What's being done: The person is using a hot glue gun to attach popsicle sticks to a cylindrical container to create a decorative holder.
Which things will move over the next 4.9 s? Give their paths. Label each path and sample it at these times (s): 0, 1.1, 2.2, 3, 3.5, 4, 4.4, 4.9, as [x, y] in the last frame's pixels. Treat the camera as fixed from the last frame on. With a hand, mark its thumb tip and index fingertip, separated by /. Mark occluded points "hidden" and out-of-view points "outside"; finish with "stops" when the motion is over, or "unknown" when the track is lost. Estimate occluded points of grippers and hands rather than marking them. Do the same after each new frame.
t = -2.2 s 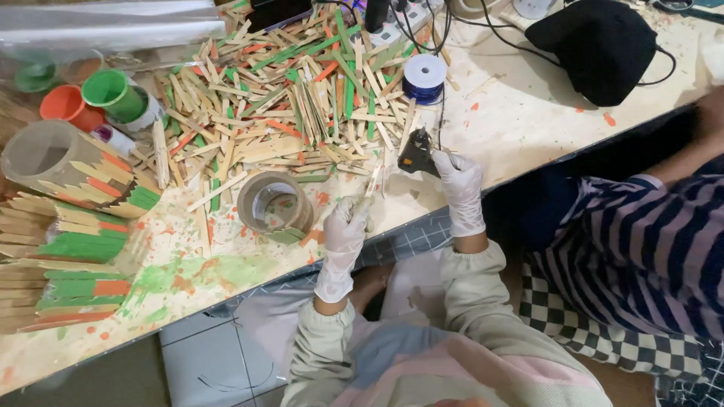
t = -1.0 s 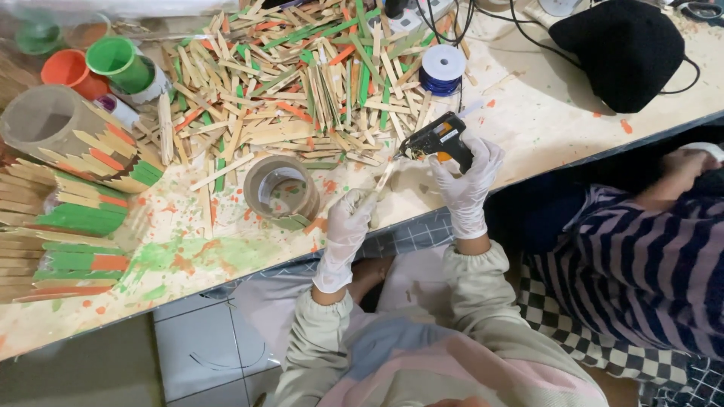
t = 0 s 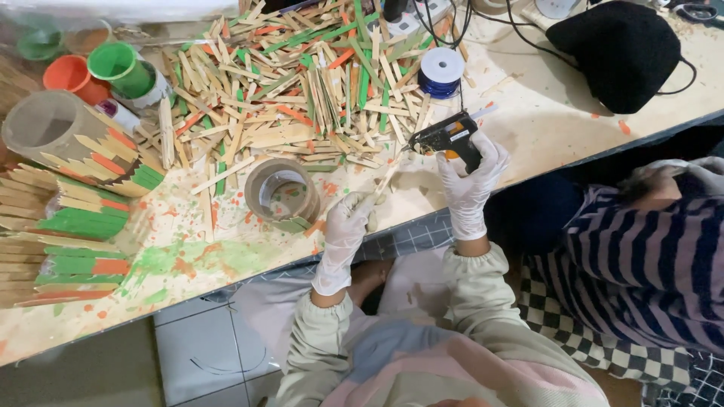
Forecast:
black hot glue gun: [450, 136] [439, 148] [448, 130] [437, 133] stops
olive popsicle stick: [387, 179] [380, 183] [372, 184] [371, 187] [358, 202] [301, 224] [298, 224] [294, 222]
left hand: [375, 194]/[375, 205] [365, 194]/[365, 208] [359, 192]/[359, 201] [370, 197]/[368, 200] [361, 271]/[356, 249] [275, 251]/[242, 243] [287, 235]/[235, 223] [301, 223]/[257, 204]
right hand: [437, 151]/[477, 135] [427, 157]/[467, 141] [436, 145]/[477, 122] [384, 190]/[381, 183] [368, 208]/[363, 204] [312, 215]/[303, 216] [304, 217]/[300, 213] [300, 217]/[300, 212]

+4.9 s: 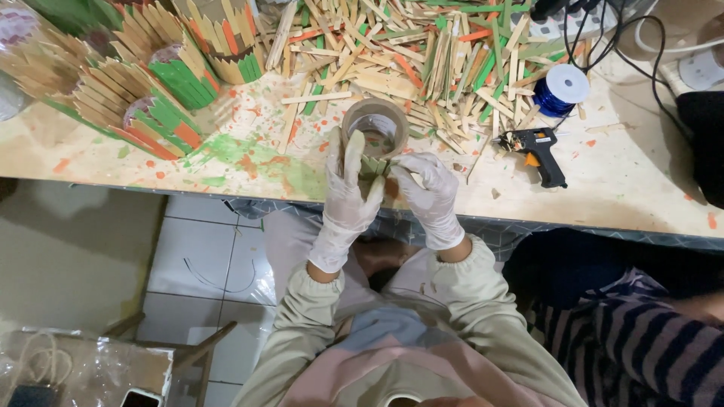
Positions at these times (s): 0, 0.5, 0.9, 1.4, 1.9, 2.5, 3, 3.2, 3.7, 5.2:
olive popsicle stick: hidden hidden hidden hidden hidden hidden hidden [443, 113] [469, 144] [463, 158]
olive popsicle stick: hidden hidden hidden hidden hidden hidden hidden hidden [463, 168] [457, 217]
left hand: [382, 174]/[360, 136] [388, 169]/[359, 134] [387, 168]/[359, 135] [387, 167]/[358, 135] [388, 168]/[357, 136] [387, 171]/[360, 139] [375, 171]/[336, 140] [387, 179]/[347, 145] [394, 209]/[366, 190] [460, 174]/[466, 174]
right hand: [392, 167]/[398, 161] [394, 166]/[399, 159] [393, 166]/[399, 160] [397, 172]/[398, 165] [398, 175]/[396, 171] [386, 171]/[394, 165] [436, 128]/[440, 105] [448, 124]/[454, 97] [483, 176]/[497, 170] [523, 165]/[588, 148]

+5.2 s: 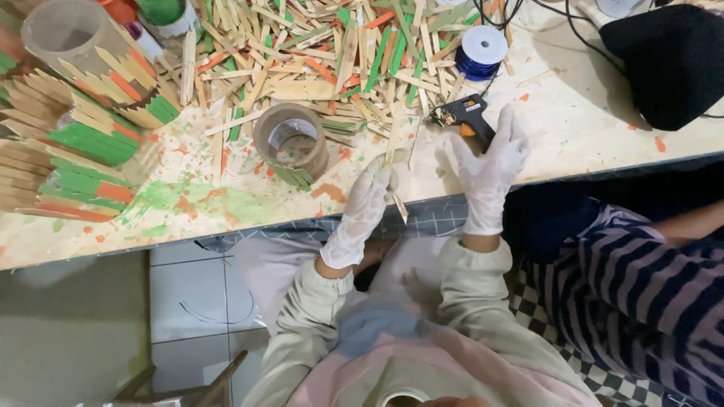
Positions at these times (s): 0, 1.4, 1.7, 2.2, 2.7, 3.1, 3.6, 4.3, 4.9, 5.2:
black hot glue gun: [465, 116] [460, 124] [469, 121] [464, 117] [442, 130] stops
olive popsicle stick: [391, 147] [406, 152] [409, 149] [406, 145] [388, 141] [377, 194] [320, 184] [307, 182] [305, 174] [304, 172]
left hand: [393, 164]/[399, 162] [398, 172]/[398, 173] [397, 172]/[399, 175] [394, 170]/[397, 171] [383, 170]/[386, 172] [382, 233]/[381, 231] [304, 178]/[240, 154] [304, 169]/[275, 148] stops
right hand: [454, 139]/[510, 107] [453, 143]/[487, 119] [460, 140]/[497, 119] [455, 136]/[489, 115] [462, 148]/[474, 136] [388, 202]/[368, 208] [322, 180]/[317, 167] [316, 174]/[311, 167] [311, 171]/[314, 167] [308, 172]/[312, 165]

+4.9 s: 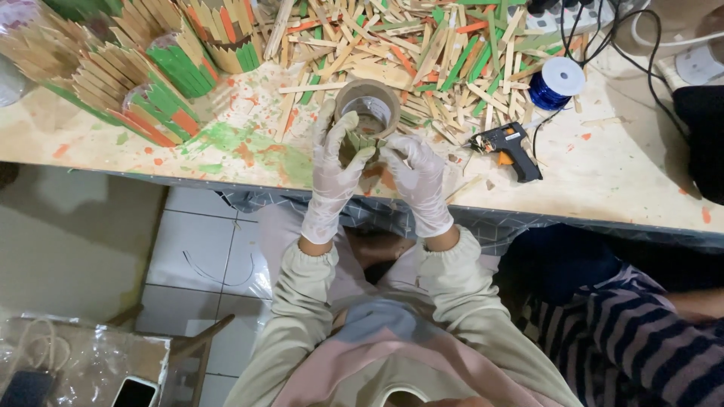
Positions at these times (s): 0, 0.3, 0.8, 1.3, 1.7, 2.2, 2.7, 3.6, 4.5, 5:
black hot glue gun: [506, 145] [506, 145] [506, 145] [507, 140] [512, 140] [511, 141] [511, 141] [524, 136] [487, 146] [487, 146]
olive popsicle stick: [462, 189] [462, 189] [458, 190] [456, 192] [457, 189] [458, 157] [458, 158] [455, 157] [426, 195] [387, 163]
left hand: [373, 146]/[354, 118] [375, 148]/[354, 119] [374, 157]/[326, 119] [436, 213]/[434, 231] [442, 211]/[445, 230] [440, 178]/[446, 193] [440, 181]/[447, 194] [435, 182]/[445, 193] [418, 206]/[428, 226] [352, 178]/[311, 154]
right hand: [383, 148]/[389, 144] [380, 148]/[387, 142] [405, 142]/[406, 133] [504, 153]/[548, 133] [499, 156]/[540, 140] [498, 158]/[542, 141] [500, 159]/[540, 143] [502, 153]/[548, 142] [429, 199]/[420, 191] [407, 154]/[407, 152]

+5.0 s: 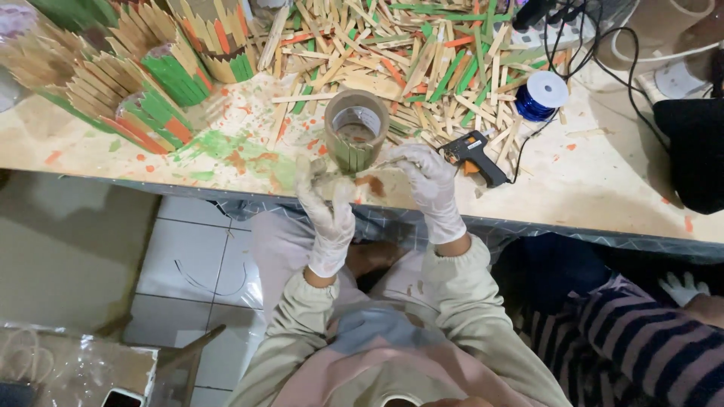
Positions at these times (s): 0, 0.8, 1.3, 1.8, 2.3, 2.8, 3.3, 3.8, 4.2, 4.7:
olive popsicle stick: [374, 168] [377, 156] [375, 154] [372, 150] hidden hidden hidden hidden hidden hidden
olive popsicle stick: hidden hidden hidden hidden hidden hidden [466, 45] [434, 167] [419, 180] [392, 198]
plain wooden popsicle stick: hidden hidden hidden hidden hidden hidden [474, 28] [459, 135] [474, 132] [411, 172]
left hand: [340, 183]/[300, 159] [364, 164]/[316, 130] [382, 161]/[320, 124] [379, 157]/[319, 110] [374, 158]/[318, 96] [370, 165]/[309, 102] [361, 160]/[297, 104] [410, 198]/[415, 184] [411, 192]/[413, 180] [401, 202]/[369, 162]
right hand: [395, 160]/[395, 158] [383, 152]/[388, 151] [377, 150]/[384, 146] [389, 152]/[391, 143] [503, 91]/[498, 78] [439, 84]/[412, 60] [477, 28]/[472, 6] [443, 148]/[455, 109] [460, 131]/[469, 95] [449, 172]/[450, 155]

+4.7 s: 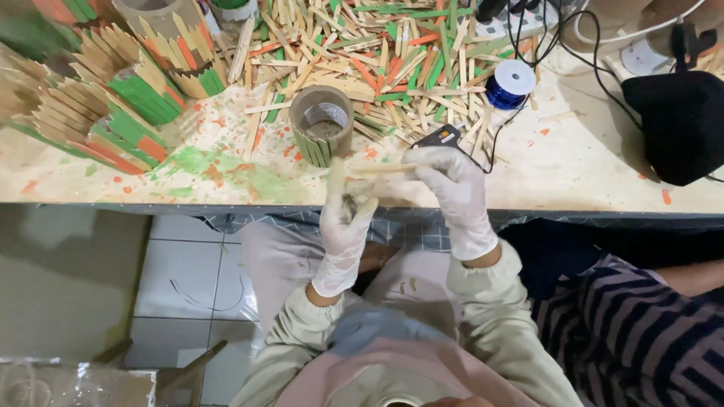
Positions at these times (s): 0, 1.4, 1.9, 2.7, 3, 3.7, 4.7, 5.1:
black hot glue gun: [439, 140] [452, 146] [449, 147] [465, 141] [439, 149] [420, 159] stops
olive popsicle stick: [364, 194] [400, 165] [399, 165] [406, 161] [387, 151] [376, 160] [386, 189] [333, 169]
left hand: [374, 198]/[338, 161] [393, 175]/[393, 180] [395, 173]/[394, 183] [393, 173]/[393, 185] [378, 165]/[384, 173] [375, 187]/[386, 192] [312, 227]/[324, 213] [300, 208]/[295, 189]
right hand: [419, 165]/[418, 148] [440, 168]/[475, 145] [441, 169]/[473, 147] [457, 161]/[487, 148] [434, 167]/[461, 141] [453, 162]/[464, 143] [393, 193]/[390, 185] [348, 161]/[344, 155]

